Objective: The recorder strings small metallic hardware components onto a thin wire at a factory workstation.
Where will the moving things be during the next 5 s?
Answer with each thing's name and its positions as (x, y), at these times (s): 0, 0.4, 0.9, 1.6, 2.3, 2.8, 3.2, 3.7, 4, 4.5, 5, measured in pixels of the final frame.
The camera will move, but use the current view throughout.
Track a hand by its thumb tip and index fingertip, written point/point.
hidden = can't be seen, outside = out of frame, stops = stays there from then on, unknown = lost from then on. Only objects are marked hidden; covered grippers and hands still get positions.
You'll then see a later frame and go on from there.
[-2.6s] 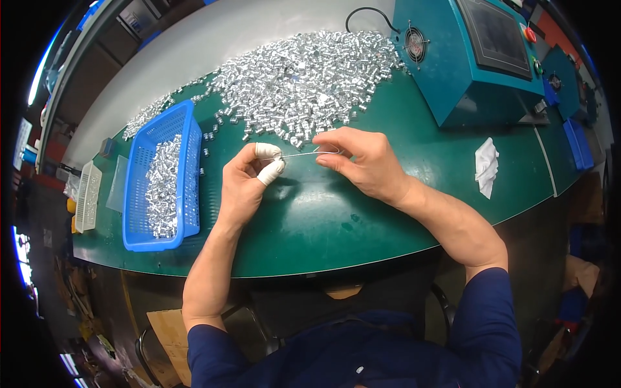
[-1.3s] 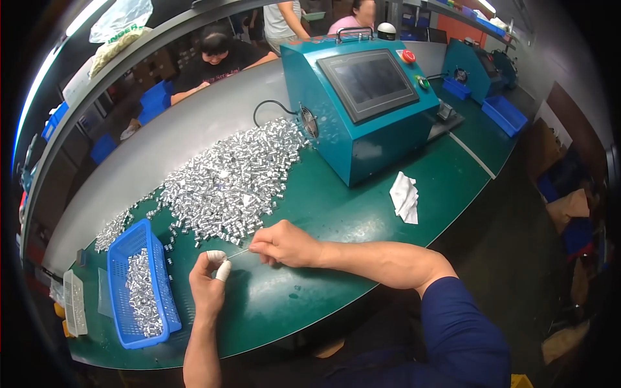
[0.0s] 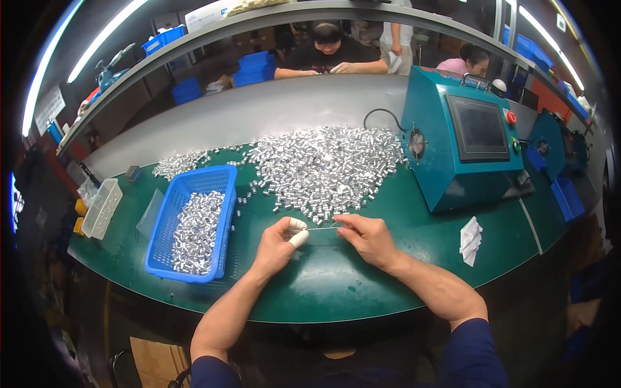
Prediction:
right hand: (341, 231)/(338, 218) (340, 234)/(338, 223) (339, 234)/(337, 237) (341, 240)/(337, 228) (342, 232)/(339, 240) (341, 225)/(341, 218) (342, 234)/(341, 226) (338, 230)/(331, 228) (339, 235)/(336, 237) (341, 234)/(338, 229) (340, 231)/(336, 230)

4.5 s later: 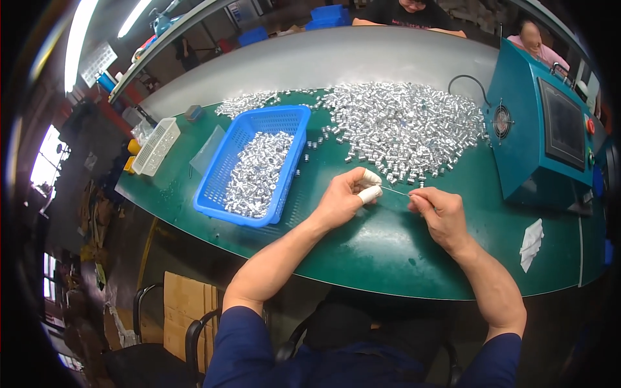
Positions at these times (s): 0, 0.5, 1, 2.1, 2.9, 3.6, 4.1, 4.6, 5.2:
thin metal wire with bent end: (398, 192) (400, 191) (394, 187) (404, 190) (413, 201) stops
small silver metal fitting: (379, 186) (381, 183) (376, 181) (381, 182) (395, 192) stops
left hand: (378, 190)/(378, 184) (378, 188)/(377, 181) (376, 187)/(376, 181) (380, 189)/(379, 182) (394, 198)/(395, 192) stops

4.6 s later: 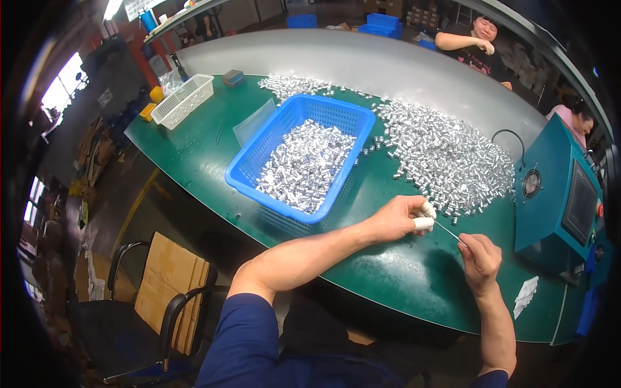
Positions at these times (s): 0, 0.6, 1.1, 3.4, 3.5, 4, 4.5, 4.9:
right hand: (461, 243)/(464, 236) (459, 245)/(461, 239) (457, 243)/(451, 235) (463, 246)/(469, 223) (459, 243)/(460, 228) (459, 240)/(458, 226) (460, 237)/(451, 228) (456, 241)/(449, 243)

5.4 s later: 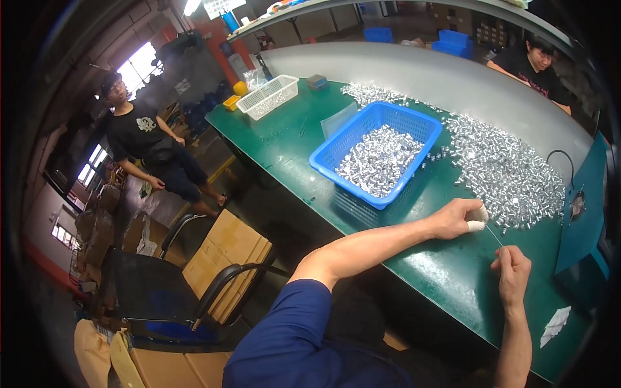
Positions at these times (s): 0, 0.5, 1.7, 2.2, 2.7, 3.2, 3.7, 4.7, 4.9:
thin metal wire with bent end: (495, 237) (490, 233) (484, 243) (485, 245) (483, 246) (479, 250) (484, 245) (484, 235) (487, 239)
left hand: (480, 227)/(482, 220) (476, 226)/(476, 222) (472, 242)/(470, 235) (472, 243)/(470, 235) (473, 244)/(470, 238) (470, 246)/(468, 240) (470, 242)/(468, 235) (470, 231)/(469, 223) (468, 235)/(469, 227)
right hand: (503, 248)/(498, 252) (503, 251)/(507, 242) (496, 249)/(495, 238) (495, 248)/(488, 257) (491, 256)/(492, 249) (490, 252)/(484, 256) (497, 251)/(496, 248) (498, 245)/(494, 241) (501, 249)/(494, 255)

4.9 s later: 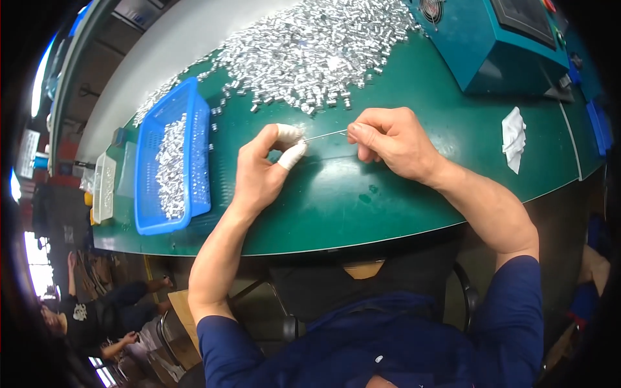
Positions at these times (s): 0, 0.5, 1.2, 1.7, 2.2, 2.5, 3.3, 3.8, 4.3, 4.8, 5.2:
thin metal wire with bent end: (328, 135) (325, 138) (329, 148) (335, 112) (324, 127) (326, 124) (330, 134) (323, 137) (325, 140) (327, 147) (323, 150)
small silver metal fitting: (303, 140) (295, 139) (306, 151) (257, 132) (261, 136) (264, 137) (266, 159) hidden hidden hidden hidden
left hand: (303, 150)/(296, 141) (295, 148)/(287, 136) (304, 157)/(298, 149) (256, 138)/(251, 129) (262, 146)/(260, 137) (262, 146)/(259, 136) (269, 169)/(262, 160) (172, 184)/(163, 176) (248, 115)/(240, 106) (247, 121)/(244, 108) (254, 122)/(254, 108)
right hand: (353, 131)/(352, 142) (352, 137)/(353, 146) (348, 137)/(346, 144) (364, 105)/(355, 112) (358, 117)/(350, 123) (357, 115)/(350, 121) (359, 122)/(359, 126) (348, 125)/(348, 127) (350, 126)/(349, 127) (349, 137)/(347, 135) (354, 144)/(352, 141)

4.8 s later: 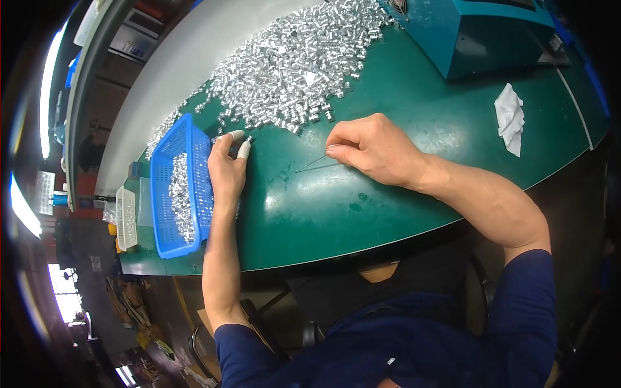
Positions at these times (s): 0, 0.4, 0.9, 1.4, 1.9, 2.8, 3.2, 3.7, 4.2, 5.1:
thin metal wire with bent end: (312, 163) (310, 166) (304, 145) (300, 142) (302, 146) (300, 153) (306, 148) (310, 151) (305, 146) (309, 154)
small silver metal fitting: (248, 138) (251, 140) (257, 148) (268, 155) (272, 160) (276, 161) (278, 161) (277, 165) (276, 165) (287, 169)
left hand: (245, 145)/(240, 134) (250, 146)/(248, 133) (253, 153)/(255, 138) (265, 160)/(268, 145) (269, 164)/(270, 146) unknown
right hand: (331, 150)/(331, 148) (338, 156)/(336, 153) (336, 136)/(333, 135) (335, 136)/(330, 133) (335, 141)/(330, 137) (333, 149)/(328, 145) (335, 133)/(333, 139) (339, 125)/(336, 135) (336, 124)/(335, 133) (330, 131)/(324, 143)

